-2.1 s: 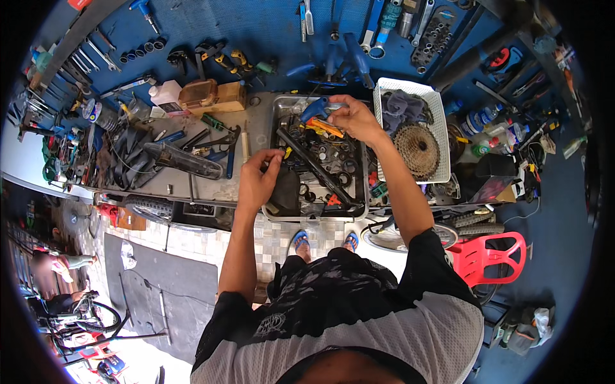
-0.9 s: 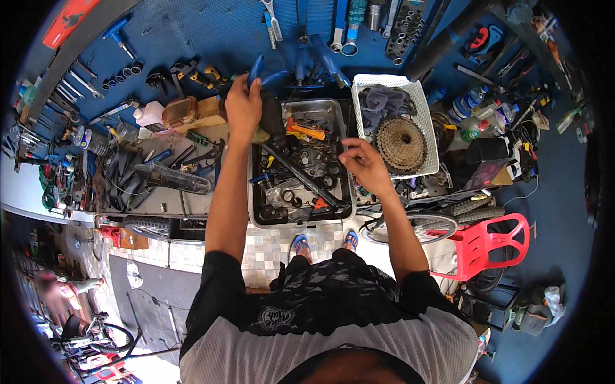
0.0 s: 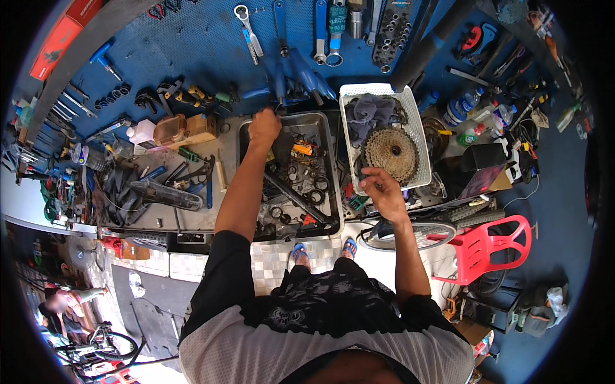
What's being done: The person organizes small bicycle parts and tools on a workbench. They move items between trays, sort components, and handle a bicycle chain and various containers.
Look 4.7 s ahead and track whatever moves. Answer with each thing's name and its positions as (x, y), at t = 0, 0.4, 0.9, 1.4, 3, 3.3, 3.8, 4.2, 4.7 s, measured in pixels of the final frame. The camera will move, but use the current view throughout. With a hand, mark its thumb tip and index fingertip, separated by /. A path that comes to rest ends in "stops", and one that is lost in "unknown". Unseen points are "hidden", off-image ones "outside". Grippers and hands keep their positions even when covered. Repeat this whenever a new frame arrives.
dark dirty rag: (282, 144) (276, 134) (292, 121) (293, 116) (380, 113) stops
orange and yellow tire levers: (304, 149) (304, 149) (304, 149) (304, 149) (304, 149) (304, 149) (304, 149) (300, 143) (288, 139)
left hand: (277, 115)/(271, 109) (268, 103)/(266, 103) (281, 90)/(282, 89) (279, 81)/(277, 74) (228, 199)/(234, 190) (236, 213)/(237, 203) (261, 228)/(262, 220) (260, 231)/(260, 225) (254, 231)/(254, 225)
right hand: (362, 185)/(363, 173) (347, 165)/(346, 153) (337, 63)/(338, 62) (305, 51)/(304, 49) (383, 146)/(399, 125) (330, 168)/(337, 154) (294, 163)/(290, 157) (279, 166)/(270, 149) (293, 158)/(298, 149)

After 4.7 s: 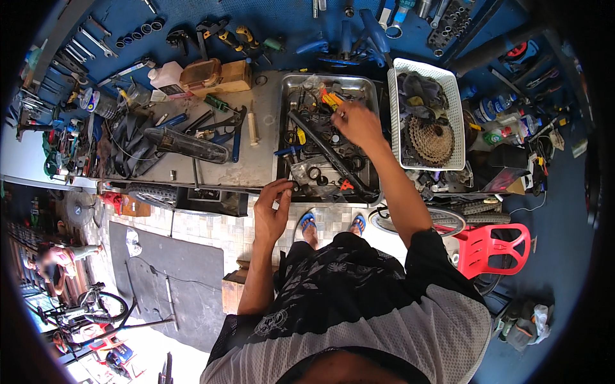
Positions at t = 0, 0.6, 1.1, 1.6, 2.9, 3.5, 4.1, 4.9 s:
long black seatpost tube: (329, 154) (371, 165) (370, 136) (370, 136) hidden hidden hidden hidden
blue-handled chain breaker tool: (288, 152) (288, 152) (288, 152) (298, 148) (294, 132) (174, 23) (123, 25) (117, 30)
left hand: (288, 191)/(289, 184) (287, 191)/(283, 182) (317, 189)/(298, 168) (357, 204)/(350, 182) (299, 143)/(298, 132) (173, 29)/(179, 29) (119, 32)/(127, 28) (132, 33)/(125, 29)
right hand: (336, 120)/(341, 112) (360, 131)/(375, 115) (319, 144)/(307, 137) (318, 169)/(320, 155) (314, 117)/(322, 120) (362, 124)/(362, 113) (415, 151)/(414, 149) (399, 157)/(402, 148)

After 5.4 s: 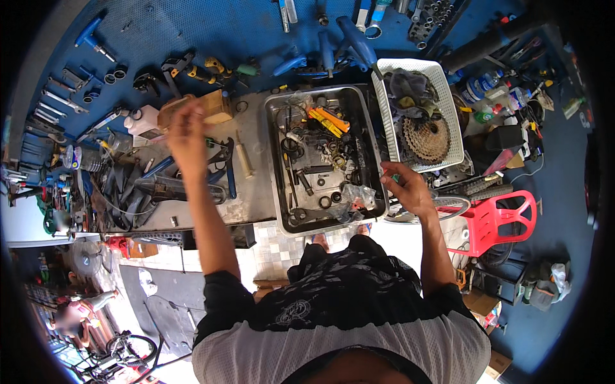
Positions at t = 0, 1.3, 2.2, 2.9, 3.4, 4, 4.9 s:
round metal socket: hidden (172, 148) (96, 87) stops
left hand: (199, 107)/(199, 104) (187, 151)/(187, 144) (101, 82)/(95, 85) (113, 83)/(101, 85) (109, 86)/(100, 87) (110, 83)/(104, 76) (108, 88)/(98, 91)
right hand: (383, 181)/(385, 165) (377, 193)/(379, 180) (378, 188)/(381, 175) (377, 189)/(379, 176) (375, 189)/(379, 176) (374, 191)/(377, 176) (379, 193)/(381, 179)

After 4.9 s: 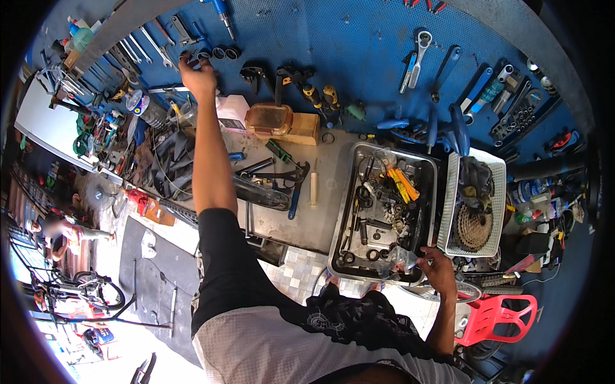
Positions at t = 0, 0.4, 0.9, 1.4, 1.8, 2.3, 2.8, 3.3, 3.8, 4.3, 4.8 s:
clear lidded container with brown rim: (269, 118) (259, 120) (255, 150) (246, 224) (245, 234) (241, 226) (244, 208) (244, 162) (252, 136) (278, 118) (270, 117)
brown cardboard box: (300, 129) (300, 129) (300, 129) (282, 126) (298, 145) (306, 165) (312, 175) (299, 158) (295, 133) (317, 140) (317, 140)
left hand: (209, 59)/(196, 56) (247, 122)/(239, 133) (238, 150)/(243, 154) (229, 228)/(231, 224) (226, 238)/(231, 227) (223, 226)/(227, 219) (224, 209)/(228, 205) (224, 168)/(228, 166) (234, 139)/(239, 139) (263, 120)/(262, 124) (292, 122)/(300, 120)
right hand: (418, 262)/(424, 250) (417, 261)/(420, 246) (384, 237)/(383, 218) (295, 143)/(298, 115) (328, 171)/(340, 137) (330, 168)/(336, 173) (335, 182)/(336, 183) (305, 186)/(330, 161) (311, 154)/(314, 135) (421, 204)/(426, 186) (492, 227)/(491, 197)

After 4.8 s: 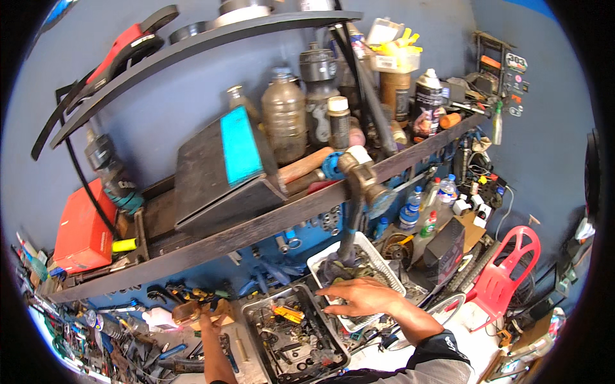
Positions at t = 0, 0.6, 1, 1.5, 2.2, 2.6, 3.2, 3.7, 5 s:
left hand: (202, 310)/(207, 305) (212, 314)/(207, 312) (194, 292)/(182, 284) (267, 311)/(258, 306) (437, 210)/(436, 207) (408, 187)/(395, 173) (395, 172)/(376, 163) (384, 162)/(361, 154) (298, 380)/(292, 382)
right hand: (328, 313)/(320, 293) (350, 312)/(344, 291) (361, 320)/(356, 296) (417, 293)/(417, 276) (475, 234)/(477, 231) (480, 247)/(473, 243) (477, 289)/(471, 284) (484, 311)/(479, 308) (423, 336)/(415, 334)

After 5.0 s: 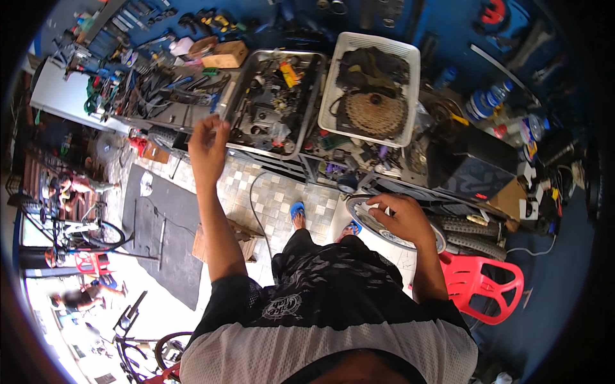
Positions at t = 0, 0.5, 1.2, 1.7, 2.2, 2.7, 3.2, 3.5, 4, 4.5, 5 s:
steel tray of small bike parts: (274, 104) (274, 104) (274, 104) (274, 104) (266, 97) (272, 98) (252, 110) (207, 125) (198, 154) (207, 152) (209, 151)
small clear plastic bag: (280, 132) (280, 132) (271, 124) (251, 93) (169, 151) stops
dark flat sheet: hidden hidden hidden hidden hidden hidden hidden (273, 70) (273, 70) (273, 70) (295, 53)
left hand: (224, 125)/(220, 125) (227, 162)/(222, 154) (275, 136)/(279, 123) (270, 145)/(273, 108) (242, 99)/(233, 86) (250, 107)/(241, 116) (228, 130)/(222, 139) (189, 158)/(189, 160) (186, 193)/(183, 190) (182, 179)/(184, 177) (185, 178)/(187, 174)
right hand: (372, 213)/(370, 202) (287, 160)/(291, 151) (307, 127)/(312, 118) (307, 121)/(313, 113) (310, 123)/(320, 111) (318, 136)/(334, 123) (306, 137)/(313, 133) (252, 139)/(259, 131) (230, 153)/(238, 145) (241, 126)/(247, 122) (300, 58)/(316, 58)

